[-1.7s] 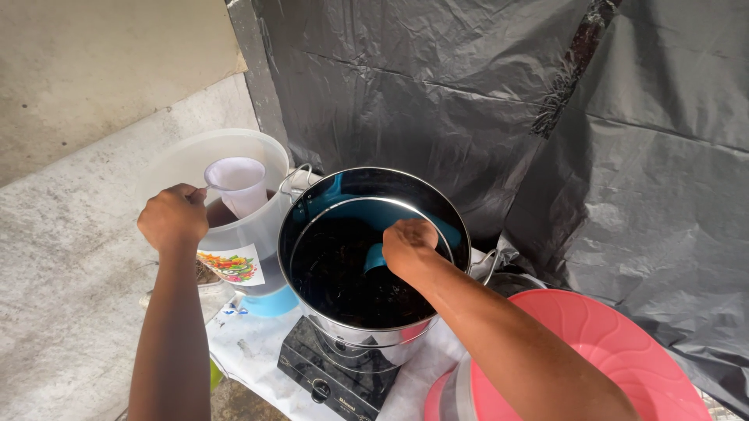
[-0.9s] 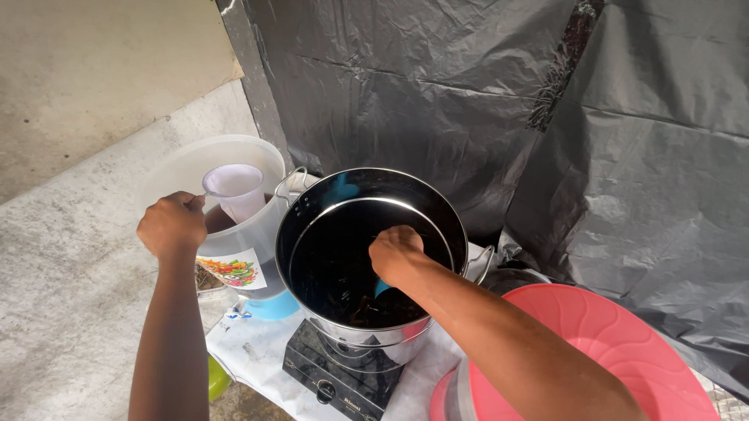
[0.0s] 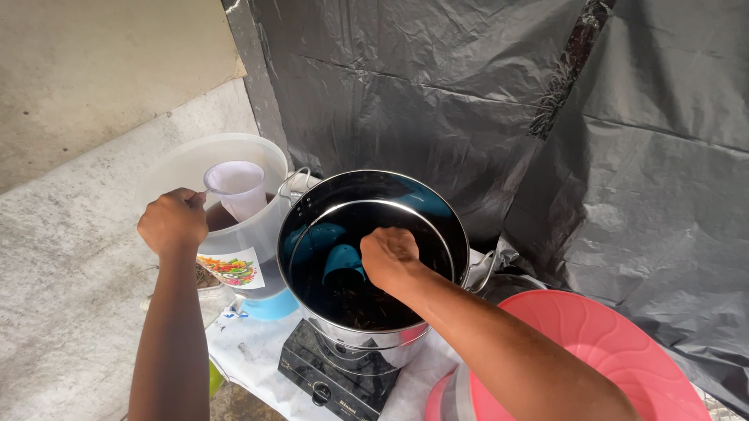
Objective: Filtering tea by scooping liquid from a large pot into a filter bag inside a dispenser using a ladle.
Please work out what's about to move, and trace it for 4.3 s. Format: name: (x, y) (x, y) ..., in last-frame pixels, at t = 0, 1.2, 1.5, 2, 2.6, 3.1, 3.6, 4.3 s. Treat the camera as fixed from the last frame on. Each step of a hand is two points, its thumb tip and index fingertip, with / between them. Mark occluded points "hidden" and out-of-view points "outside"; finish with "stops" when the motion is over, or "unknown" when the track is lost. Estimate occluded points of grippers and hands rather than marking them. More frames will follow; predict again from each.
blue plastic ladle: (345, 262) (387, 285) (380, 293) (358, 290) (354, 267) (369, 255) (383, 275) (373, 301)
right hand: (379, 253)/(383, 263) (409, 270)/(409, 267) (399, 274)/(402, 271) (390, 271)/(396, 267) (397, 251)/(398, 266) (400, 243)/(401, 260) (403, 259)/(403, 268) (392, 293)/(406, 277)

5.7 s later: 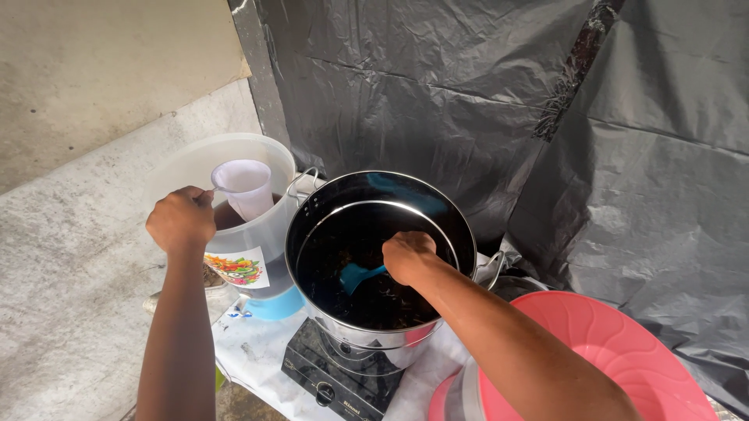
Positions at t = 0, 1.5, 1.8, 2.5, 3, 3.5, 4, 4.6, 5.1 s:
blue plastic ladle: (356, 275) (386, 304) (366, 301) (352, 268) (377, 257) (387, 273) (391, 284) (363, 298) (344, 287)
right hand: (409, 265)/(406, 273) (401, 290)/(402, 275) (381, 286)/(398, 277) (402, 254)/(403, 264) (413, 249)/(414, 257) (424, 266)/(418, 271) (419, 271)/(420, 276) (398, 278)/(402, 279) (386, 258)/(396, 278)

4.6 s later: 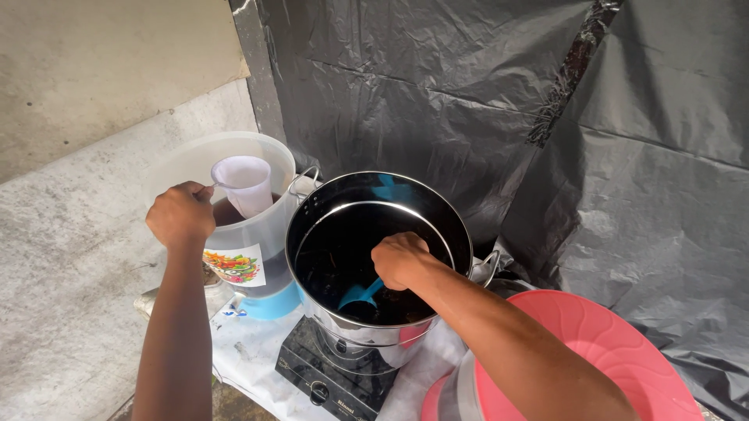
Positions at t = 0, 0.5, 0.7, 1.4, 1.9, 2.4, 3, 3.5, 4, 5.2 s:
blue plastic ladle: (360, 296) (341, 285) (344, 278) (367, 256) (385, 265) (396, 289) (370, 301) (350, 286) (360, 268) (390, 296)
right hand: (395, 276)/(399, 277) (383, 257)/(393, 276) (385, 252)/(390, 275) (403, 253)/(404, 263) (416, 265)/(422, 268) (423, 281)/(419, 277) (400, 284)/(405, 265) (388, 271)/(373, 244) (406, 265)/(401, 259) (427, 277)/(430, 271)

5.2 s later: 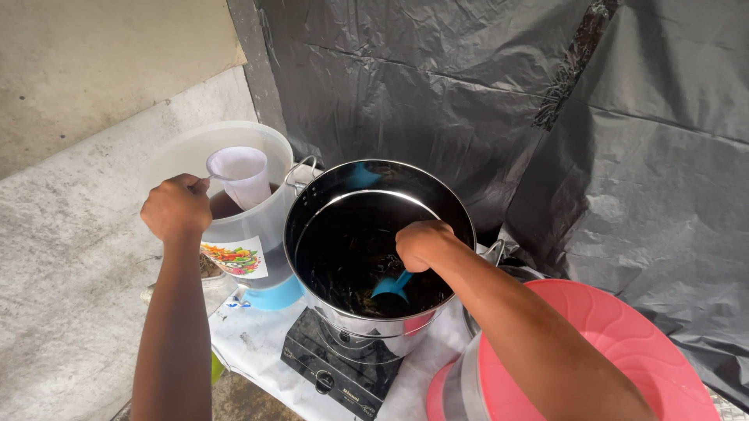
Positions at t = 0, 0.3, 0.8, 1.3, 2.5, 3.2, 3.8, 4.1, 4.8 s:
blue plastic ladle: (392, 287) (372, 292) (352, 272) (361, 255) (383, 278) (354, 271) (368, 246) (373, 251) (390, 274)
right hand: (430, 267)/(433, 261) (385, 280)/(407, 261) (383, 258)/(393, 255) (406, 244)/(406, 253) (415, 256)/(409, 265) (406, 252)/(397, 265) (410, 251)/(407, 258) (404, 238)/(399, 260) (409, 256)/(411, 266)

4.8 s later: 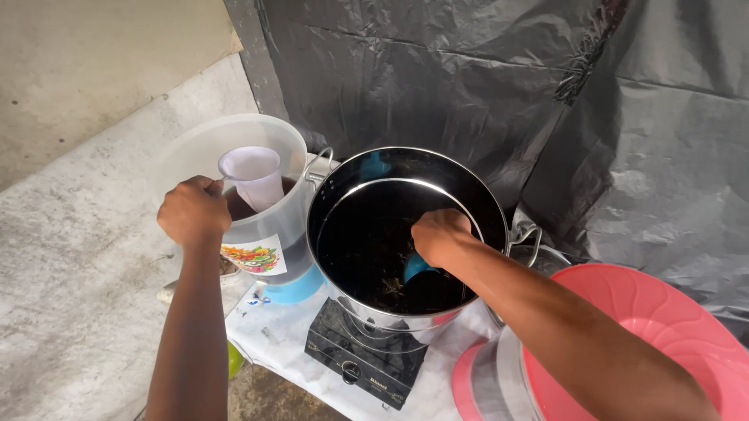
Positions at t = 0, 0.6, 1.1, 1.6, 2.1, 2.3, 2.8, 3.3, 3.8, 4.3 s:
blue plastic ladle: (417, 267) (380, 277) (371, 260) (391, 241) (416, 261) (415, 285) (379, 279) (376, 247) (405, 243) (422, 262)
right hand: (435, 247)/(437, 257) (414, 243)/(419, 257) (412, 237)/(418, 252) (428, 235)/(433, 249) (429, 242)/(434, 248) (423, 257)/(431, 256) (410, 261)/(418, 252) (425, 237)/(426, 242) (446, 236)/(440, 242) (448, 248)/(442, 247)

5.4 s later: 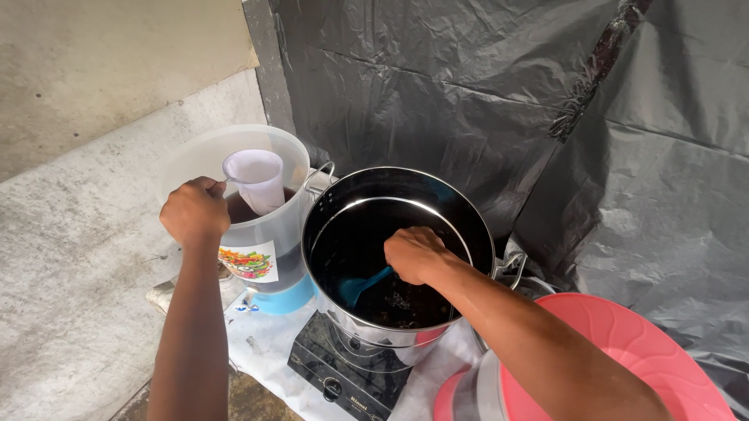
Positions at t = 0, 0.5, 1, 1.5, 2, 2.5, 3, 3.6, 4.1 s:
blue plastic ladle: (357, 288) (361, 266) (393, 263) (401, 288) (374, 289) (358, 270) (371, 259) (397, 269) (402, 293)
right hand: (401, 261)/(405, 270) (416, 249)/(414, 265) (427, 250)/(424, 264) (412, 261)/(415, 274) (403, 261)/(410, 268) (400, 255)/(406, 264) (413, 253)/(424, 264) (424, 268)/(428, 273) (424, 281)/(428, 280)

